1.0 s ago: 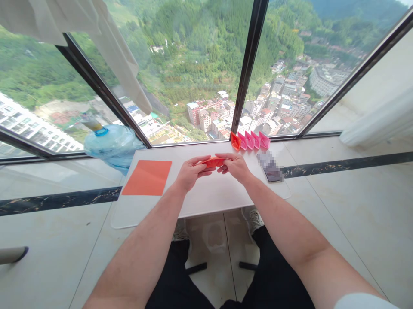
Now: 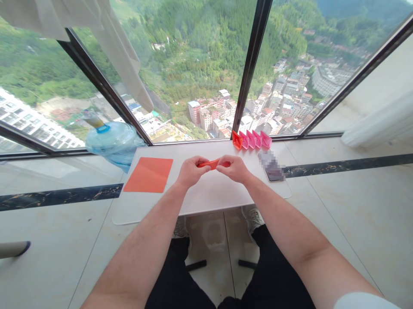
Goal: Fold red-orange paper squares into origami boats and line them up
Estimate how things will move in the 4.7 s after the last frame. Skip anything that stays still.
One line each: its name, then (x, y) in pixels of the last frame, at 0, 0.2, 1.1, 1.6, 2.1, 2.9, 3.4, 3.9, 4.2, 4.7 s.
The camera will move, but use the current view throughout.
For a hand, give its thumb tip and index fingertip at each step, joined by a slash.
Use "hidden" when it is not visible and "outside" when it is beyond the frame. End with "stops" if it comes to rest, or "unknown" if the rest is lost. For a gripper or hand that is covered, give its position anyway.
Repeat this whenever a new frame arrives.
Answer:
left hand: (212, 167)/(209, 164) (213, 166)/(210, 164) (205, 162)/(205, 163) (205, 162)/(205, 167) (209, 165)/(209, 168) (213, 168)/(212, 170) (208, 168)/(213, 168) (215, 172)/(214, 173) (214, 173)/(210, 179) (215, 175)/(210, 181)
right hand: (218, 167)/(218, 166) (216, 165)/(215, 161) (221, 160)/(221, 163) (222, 161)/(223, 164) (220, 163)/(220, 165) (217, 166)/(216, 168) (219, 164)/(219, 167) (217, 171)/(217, 171) stops

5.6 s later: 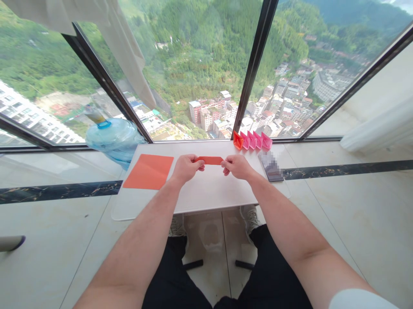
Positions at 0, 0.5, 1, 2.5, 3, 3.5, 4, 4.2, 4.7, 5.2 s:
red-orange origami boat: (210, 160) (210, 157) (211, 156) (206, 180) (208, 182) (206, 185) (207, 185) (212, 179) (217, 165) (213, 164)
left hand: (204, 162)/(203, 166) (201, 159)/(200, 162) (205, 163)/(202, 163) (214, 164)/(218, 166) (214, 166)/(219, 170) (216, 170)/(221, 174) (223, 173)/(223, 176) (224, 173)/(221, 178) (222, 168)/(220, 174) (218, 168)/(220, 164)
right hand: (223, 164)/(224, 170) (224, 163)/(225, 165) (225, 155)/(227, 153) (216, 161)/(216, 163) (218, 164)/(215, 161) (216, 164)/(217, 165) (218, 162)/(220, 164) (220, 158)/(223, 162) (221, 158)/(224, 161) (218, 159)/(218, 156)

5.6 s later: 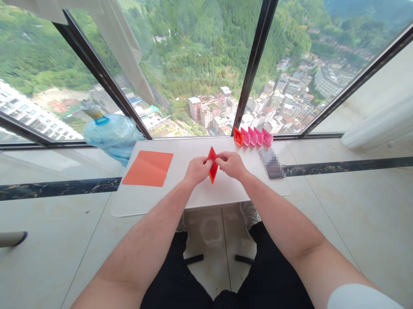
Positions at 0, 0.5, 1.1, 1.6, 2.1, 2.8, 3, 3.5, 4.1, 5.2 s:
red-orange origami boat: (213, 166) (214, 165) (210, 162) (205, 160) (207, 159) (208, 158) (215, 149) (230, 138) stops
left hand: (212, 162)/(212, 168) (213, 165)/(218, 163) (209, 165)/(210, 158) (201, 162)/(202, 155) (195, 157)/(199, 155) (195, 154)/(194, 146) (203, 157)/(198, 149) (212, 169)/(210, 167) stops
right hand: (217, 161)/(214, 160) (217, 161)/(217, 163) (217, 162)/(215, 155) (216, 170)/(214, 172) (219, 169)/(217, 173) (219, 169)/(218, 172) (224, 161)/(222, 165) (230, 145)/(232, 149) (233, 145)/(234, 147) (229, 147)/(228, 151)

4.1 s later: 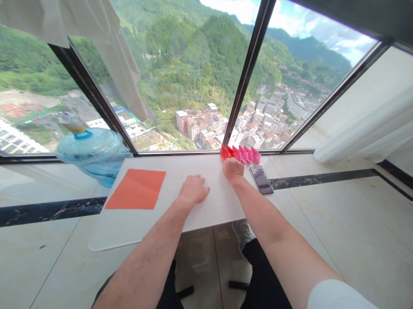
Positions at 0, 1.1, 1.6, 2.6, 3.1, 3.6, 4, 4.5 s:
stack of red-orange paper squares: (136, 189) (136, 189) (136, 189) (141, 189) (143, 188) (155, 186) (165, 184) (196, 183)
left hand: (208, 187)/(204, 184) (207, 187)/(204, 184) (163, 178)/(160, 176) unknown
right hand: (226, 162)/(227, 164) (223, 165)/(223, 168) (217, 183)/(217, 187) (213, 184)/(213, 187) (213, 184)/(213, 187) (212, 185)/(212, 188) (204, 188)/(202, 186) (214, 181)/(213, 176)

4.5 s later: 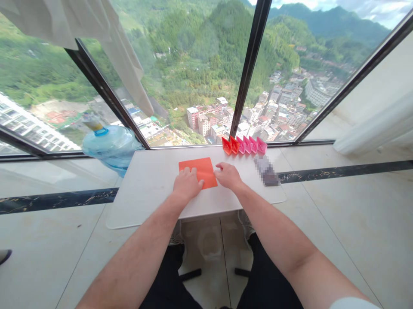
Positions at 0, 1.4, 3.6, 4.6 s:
stack of red-orange paper squares: (197, 173) (223, 174) (152, 175) (154, 177)
red-orange paper sheet: hidden (225, 171) (217, 164) (213, 165)
left hand: (202, 180)/(196, 175) (225, 183)/(219, 178) (171, 187)/(173, 181) (203, 167)/(202, 163)
right hand: (216, 172)/(216, 167) (232, 165)/(232, 162) (228, 156)/(228, 158) (225, 165)/(226, 166)

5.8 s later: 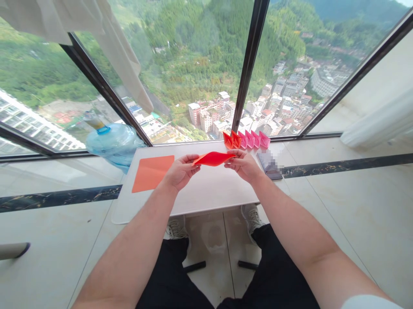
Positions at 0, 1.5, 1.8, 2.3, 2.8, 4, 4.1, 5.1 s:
red-orange paper sheet: (213, 159) (218, 168) (217, 169) (220, 172) (221, 173) (222, 174) (222, 174) (222, 178)
left hand: (200, 165)/(198, 157) (216, 165)/(215, 167) (217, 164)/(216, 166) (220, 164)/(218, 168) (222, 165)/(220, 169) (222, 165)/(221, 170) (222, 164)/(221, 171) (213, 161)/(211, 166)
right hand: (229, 162)/(229, 153) (221, 161)/(215, 160) (220, 161)/(215, 162) (218, 163)/(218, 165) (219, 164)/(219, 166) (219, 163)/(220, 166) (219, 163)/(219, 164) (219, 157)/(221, 162)

